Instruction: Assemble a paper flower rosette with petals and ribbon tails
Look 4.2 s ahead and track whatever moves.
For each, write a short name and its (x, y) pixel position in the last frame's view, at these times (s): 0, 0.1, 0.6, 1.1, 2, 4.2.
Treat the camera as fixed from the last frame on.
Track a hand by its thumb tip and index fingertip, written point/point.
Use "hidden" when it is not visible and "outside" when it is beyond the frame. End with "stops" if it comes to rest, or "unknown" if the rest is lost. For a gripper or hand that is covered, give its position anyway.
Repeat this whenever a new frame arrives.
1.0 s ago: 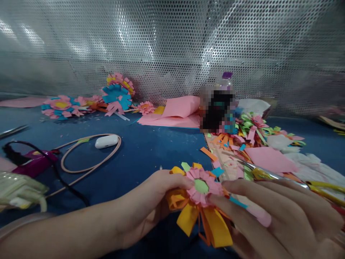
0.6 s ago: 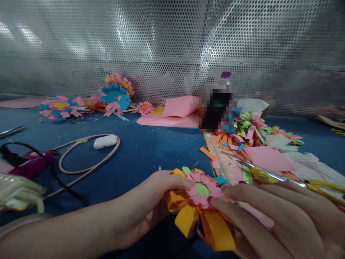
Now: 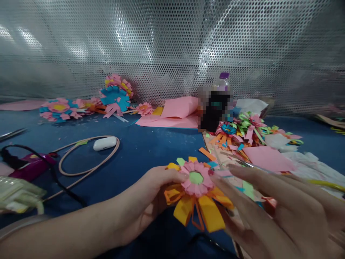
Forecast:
pink and yellow paper rosette with ribbon tails: (196, 181) (191, 172) (190, 154) (206, 189) (199, 175) (195, 170)
right hand: (233, 201)/(218, 182) (230, 194)/(222, 166) (227, 172)/(221, 139) (248, 161)/(228, 156) (268, 162)/(259, 156) unknown

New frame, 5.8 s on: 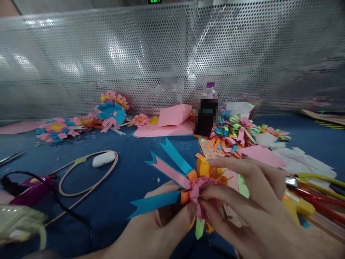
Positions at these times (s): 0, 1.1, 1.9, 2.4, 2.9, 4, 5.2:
pink and yellow paper rosette with ribbon tails: (199, 194) (197, 191) (200, 205) (199, 208) (198, 214) (199, 214) (187, 187)
left hand: (204, 202)/(210, 197) (191, 185)/(191, 188) (198, 203)/(203, 196) (196, 198)/(204, 190) (189, 206)/(191, 209) (185, 208)/(182, 212) (183, 187)/(188, 186)
right hand: (208, 197)/(206, 197) (215, 188)/(211, 185) (226, 212)/(197, 200) (225, 216)/(193, 205) (214, 203)/(204, 200) (215, 203)/(205, 203) (253, 149)/(253, 140)

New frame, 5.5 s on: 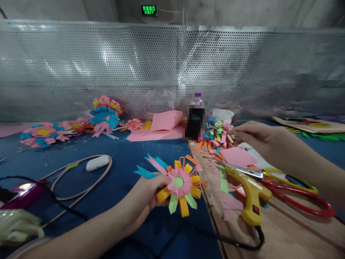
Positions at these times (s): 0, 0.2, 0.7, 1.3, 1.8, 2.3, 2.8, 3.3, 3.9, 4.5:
pink and yellow paper rosette with ribbon tails: (178, 183) (175, 178) (174, 174) (174, 169) (178, 161) (195, 150) (176, 162) (171, 157) stops
left hand: (176, 180)/(179, 183) (173, 175)/(175, 179) (172, 175)/(173, 176) (169, 173)/(169, 170) (175, 172)/(179, 161) (156, 154)/(159, 147) (173, 167)/(166, 154) (167, 162)/(163, 155) (164, 158)/(160, 152) (166, 157)/(162, 150)
right hand: (235, 137)/(229, 138) (240, 137)/(245, 141) (251, 133)/(252, 136) (245, 138)/(244, 138) (187, 162)/(181, 165) (207, 146)/(206, 151) (184, 154)/(185, 157) (174, 151)/(178, 145) (173, 151)/(175, 143) (179, 149)/(178, 142)

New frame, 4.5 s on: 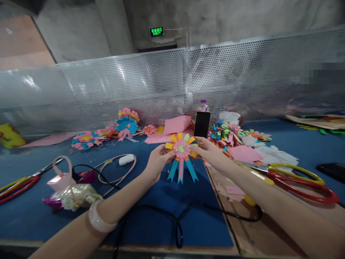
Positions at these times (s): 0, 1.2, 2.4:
right hand: (189, 145)/(188, 141) (201, 137)/(203, 136) unknown

